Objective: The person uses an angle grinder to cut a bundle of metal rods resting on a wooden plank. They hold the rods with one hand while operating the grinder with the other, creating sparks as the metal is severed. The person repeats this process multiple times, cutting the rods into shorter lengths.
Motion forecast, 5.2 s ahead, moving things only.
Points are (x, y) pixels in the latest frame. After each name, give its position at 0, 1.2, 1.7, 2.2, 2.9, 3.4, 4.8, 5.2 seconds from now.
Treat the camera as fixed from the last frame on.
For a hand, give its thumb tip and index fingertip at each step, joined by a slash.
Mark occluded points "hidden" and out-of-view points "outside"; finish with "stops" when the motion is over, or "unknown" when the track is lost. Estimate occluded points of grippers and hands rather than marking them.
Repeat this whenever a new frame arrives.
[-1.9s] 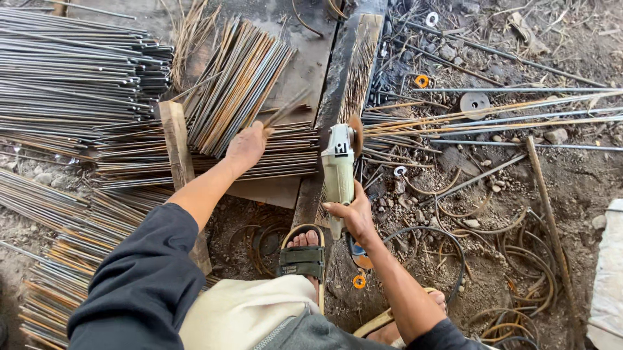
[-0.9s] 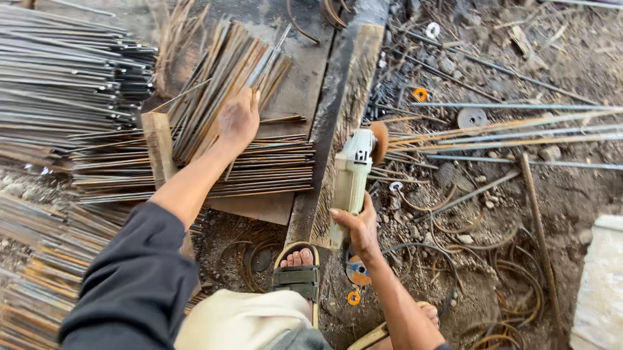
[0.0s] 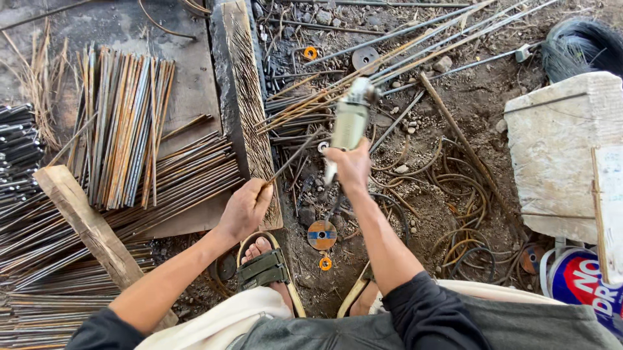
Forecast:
angle grinder: (349, 124) (382, 133) stops
bundle of long metal rods: (404, 60) (404, 60) (404, 60) (376, 67) (388, 56) (390, 58) (317, 98) (311, 110)
short rusty rod: (292, 158) (218, 89) (294, 86) stops
left hand: (273, 191)/(271, 190) (274, 66)/(275, 87) (332, 78)/(330, 72) (320, 98)/(321, 91) (332, 100)/(323, 98) (332, 94)/(320, 102) (197, 170)/(182, 187) (204, 180)/(189, 197)
right hand: (323, 147)/(349, 138) (358, 155)/(387, 156) (355, 157)/(385, 152) (355, 156)/(382, 148) (351, 153)/(379, 150) (351, 153)/(379, 150) (355, 156)/(382, 152) (355, 157)/(381, 151)

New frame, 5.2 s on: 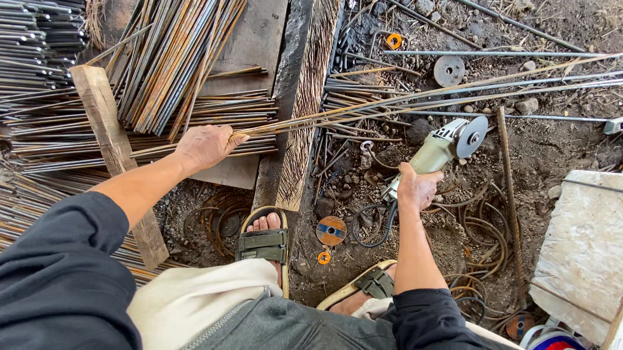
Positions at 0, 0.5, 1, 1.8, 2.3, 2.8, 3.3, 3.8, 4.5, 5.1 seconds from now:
angle grinder: (436, 154) (436, 153) (435, 151) (435, 155) (436, 153) (439, 152) (438, 157) (417, 147) (333, 142) (311, 147)
left hand: (245, 135)/(223, 145) (245, 134)/(223, 145) (252, 133)/(230, 140) (249, 133)/(227, 139) (249, 134)/(228, 138) (249, 135)/(228, 138) (255, 137)/(229, 125) (368, 194)/(363, 215) (256, 144)/(235, 129) (254, 135)/(233, 138)
right hand: (401, 167)/(429, 172) (400, 167)/(429, 171) (400, 168)/(430, 171) (400, 169)/(431, 174) (403, 168)/(437, 175) (396, 168)/(444, 174) (400, 175)/(434, 172) (374, 155)/(400, 152) (310, 186)/(340, 148) (300, 187)/(323, 152)

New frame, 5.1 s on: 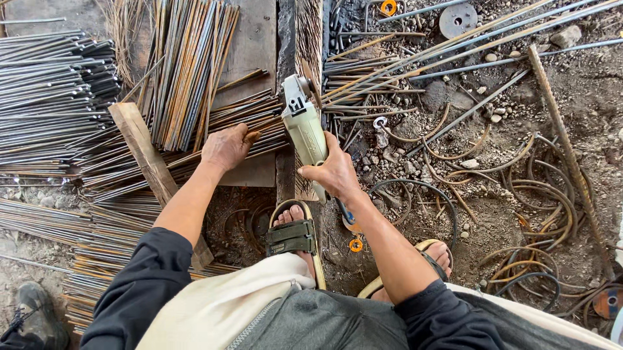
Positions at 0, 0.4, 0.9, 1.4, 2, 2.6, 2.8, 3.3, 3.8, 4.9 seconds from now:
angle grinder: (306, 131) (306, 131) (305, 133) (312, 143) (306, 130) (312, 143) (308, 134) (310, 139) (308, 134) (308, 134)
bundle of long metal rods: (380, 80) (378, 79) (383, 76) (392, 77) (383, 78) stops
right hand: (300, 172)/(321, 135) (298, 171)/(321, 134) (299, 173)/(320, 137) (305, 185)/(325, 148) (301, 170)/(320, 135) (309, 185)/(326, 148) (305, 177)/(323, 140) (308, 183)/(325, 144) (307, 179)/(324, 141) (302, 177)/(322, 139)

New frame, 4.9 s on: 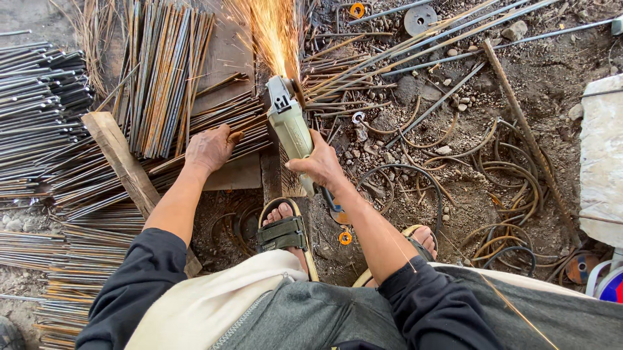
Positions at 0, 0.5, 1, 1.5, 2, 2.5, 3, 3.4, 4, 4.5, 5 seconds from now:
bundle of long metal rods: (358, 72) (359, 72) (359, 72) (360, 73) (361, 71) (361, 70) (360, 69) (365, 68) (433, 22) stops
bunch of short cut rods: hidden hidden hidden hidden hidden hidden hidden hidden (237, 137) (172, 95) (167, 73)
left hand: (241, 132)/(225, 140) (241, 131)/(226, 140) (241, 131)/(225, 140) (240, 132)/(226, 142) (242, 133)/(226, 144) (242, 133)/(226, 143) (239, 135)/(228, 144) (238, 138)/(229, 146) (240, 137)/(231, 146) (181, 98)/(183, 110) (165, 81)/(169, 85)
right hand: (288, 168)/(304, 132) (290, 169)/(304, 133) (288, 169)/(304, 134) (289, 168)/(304, 135) (289, 169)/(303, 135) (287, 171)/(304, 138) (288, 170)/(303, 138) (287, 170)/(302, 137) (283, 172)/(303, 138) (276, 162)/(302, 128) (276, 156)/(296, 131)

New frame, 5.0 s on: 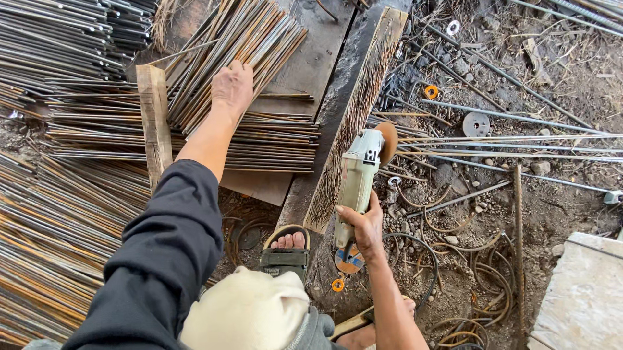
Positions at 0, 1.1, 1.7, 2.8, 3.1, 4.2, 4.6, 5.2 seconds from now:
angle grinder: (358, 180) (428, 191) (486, 213) (475, 238) (473, 237) (475, 239) (486, 231) (448, 176)
bundle of long metal rods: (506, 147) (506, 147) (506, 147) (498, 146) (496, 144) (500, 144) (504, 145) (413, 154)
bunch of short cut rods: (251, 73) (261, 95) stops
short rusty rod: hidden (397, 198) (397, 143) (433, 135) (433, 133) (382, 140) stops
left hand: (239, 75)/(240, 80) (370, 235)/(357, 224) (393, 157)/(381, 161) (426, 149)/(437, 137) (424, 148)/(436, 135) (430, 146)/(425, 143) (413, 150)/(402, 153) (285, 162)/(267, 159)
right hand: (339, 209)/(354, 186) (406, 200)/(414, 194) (458, 210)/(471, 211) (454, 239)/(464, 241) (453, 238)/(462, 240) (457, 239)/(464, 241) (465, 229)/(473, 231) (426, 182)/(436, 180)

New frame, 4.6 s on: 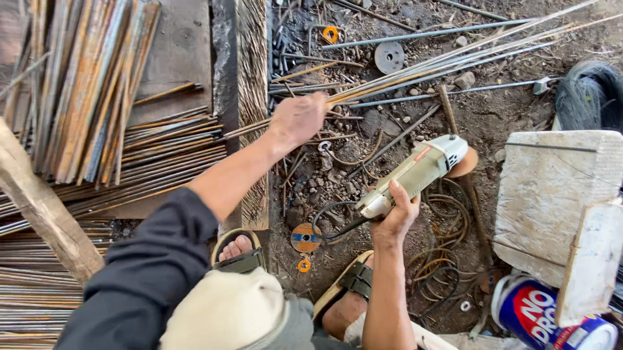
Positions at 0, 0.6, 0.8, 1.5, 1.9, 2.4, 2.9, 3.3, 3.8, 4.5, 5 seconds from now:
angle grinder: (417, 173) (361, 131) (367, 130) (368, 145) (364, 144) (346, 147) (297, 156) (268, 170) (270, 168) (271, 176) (273, 179)
bundle of long metal rods: (409, 78) (320, 118) (323, 119) (336, 113) (333, 131) (333, 131) (340, 114) stops
left hand: (324, 111)/(317, 116) (193, 171)/(173, 174) (193, 172)/(174, 172) (196, 169)/(176, 165) (318, 221)/(315, 207) (302, 209)/(308, 229) (218, 177)/(186, 157) (209, 166)/(185, 170) stops
right hand: (395, 180)/(407, 175) (339, 147)/(354, 137) (342, 149)/(359, 135) (342, 165)/(357, 151) (334, 165)/(353, 152) (305, 174)/(339, 153) (280, 212)/(303, 161) (265, 219)/(284, 172) (265, 215)/(285, 170) (269, 223)/(286, 174) (272, 226)/(288, 178)

